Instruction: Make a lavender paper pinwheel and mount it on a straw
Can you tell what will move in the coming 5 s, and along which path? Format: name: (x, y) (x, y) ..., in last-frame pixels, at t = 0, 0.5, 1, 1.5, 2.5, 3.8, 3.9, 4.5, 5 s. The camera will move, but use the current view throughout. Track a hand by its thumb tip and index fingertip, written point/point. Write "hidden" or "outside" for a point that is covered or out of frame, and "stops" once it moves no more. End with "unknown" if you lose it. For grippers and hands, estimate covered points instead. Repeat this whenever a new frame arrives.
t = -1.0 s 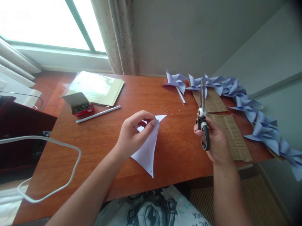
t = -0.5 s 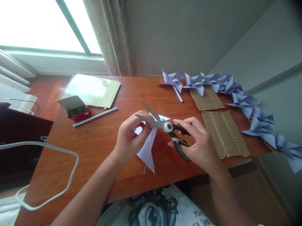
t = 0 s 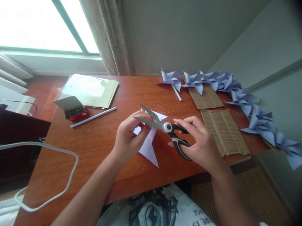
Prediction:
black and white scissors: (169, 128) (169, 128) (168, 128) (183, 118) (186, 118) (183, 118) stops
left hand: (152, 125)/(157, 126) (152, 125)/(157, 126) (154, 124)/(156, 124) (152, 121)/(151, 124) (152, 121)/(151, 124) (146, 119)/(148, 117) (146, 120)/(148, 118) (150, 118)/(148, 121) (151, 117)/(148, 122)
right hand: (171, 142)/(174, 121) (171, 140)/(173, 121) (170, 139)/(171, 123) (187, 124)/(174, 126) (190, 127)/(191, 119) (150, 118)/(147, 116) (150, 118)/(148, 118) (149, 119)/(149, 122) (149, 120)/(150, 122)

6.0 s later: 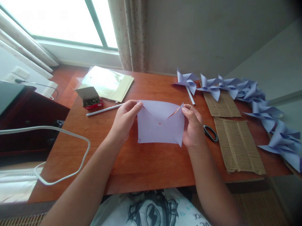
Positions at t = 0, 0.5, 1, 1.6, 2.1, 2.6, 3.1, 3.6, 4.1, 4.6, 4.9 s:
lavender paper square with diagonal cuts: (160, 124) (156, 121) (153, 123) (151, 144) (152, 140) stops
left hand: (145, 104)/(142, 106) (145, 105)/(141, 109) (144, 106)/(139, 112) (156, 124)/(155, 125) (158, 120)/(158, 113) (157, 118)/(159, 118) (159, 119)/(160, 120) (161, 121)/(161, 123) stops
right hand: (182, 109)/(182, 110) (179, 110)/(179, 111) (186, 106)/(186, 107) (161, 120)/(160, 118) (161, 120)/(161, 119) (162, 118)/(162, 117) (161, 118)/(161, 118) (162, 117)/(161, 119) (163, 118)/(159, 118) (164, 118)/(160, 118) (163, 116)/(162, 119)

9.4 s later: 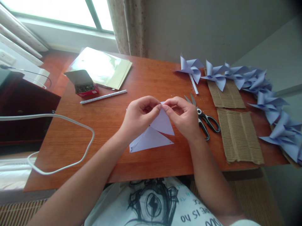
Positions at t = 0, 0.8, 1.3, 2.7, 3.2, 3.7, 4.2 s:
left hand: (163, 108)/(161, 111) (161, 108)/(162, 110) (158, 109)/(161, 110) (163, 106)/(161, 108) (161, 107)/(160, 108) (161, 105)/(159, 107) (155, 103)/(156, 105)

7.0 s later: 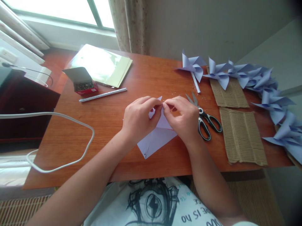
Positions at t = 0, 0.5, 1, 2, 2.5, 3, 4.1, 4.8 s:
right hand: (165, 105)/(163, 108) (166, 105)/(163, 109) (164, 105)/(161, 107) (163, 106)/(159, 106) (167, 104)/(163, 105) (166, 105)/(161, 106) (168, 105)/(157, 105) (167, 102)/(163, 103)

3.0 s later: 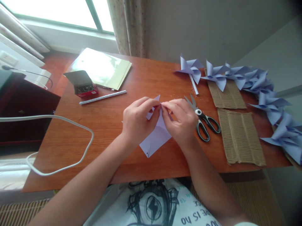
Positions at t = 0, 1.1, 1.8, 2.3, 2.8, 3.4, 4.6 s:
black and white scissors: (200, 114) (200, 114) (200, 114) (200, 114) (200, 114) (199, 114) (183, 120)
left hand: (158, 108)/(161, 109) (158, 107)/(159, 108) (160, 107)/(160, 110) (162, 109)/(162, 111) (163, 109)/(162, 110) (165, 109)/(163, 111) (169, 114)/(170, 116)
right hand: (165, 107)/(160, 108) (167, 107)/(156, 108) (166, 104)/(163, 105) (164, 106)/(165, 109) (165, 106)/(165, 109) (202, 127)/(204, 116) (182, 134)/(188, 113)

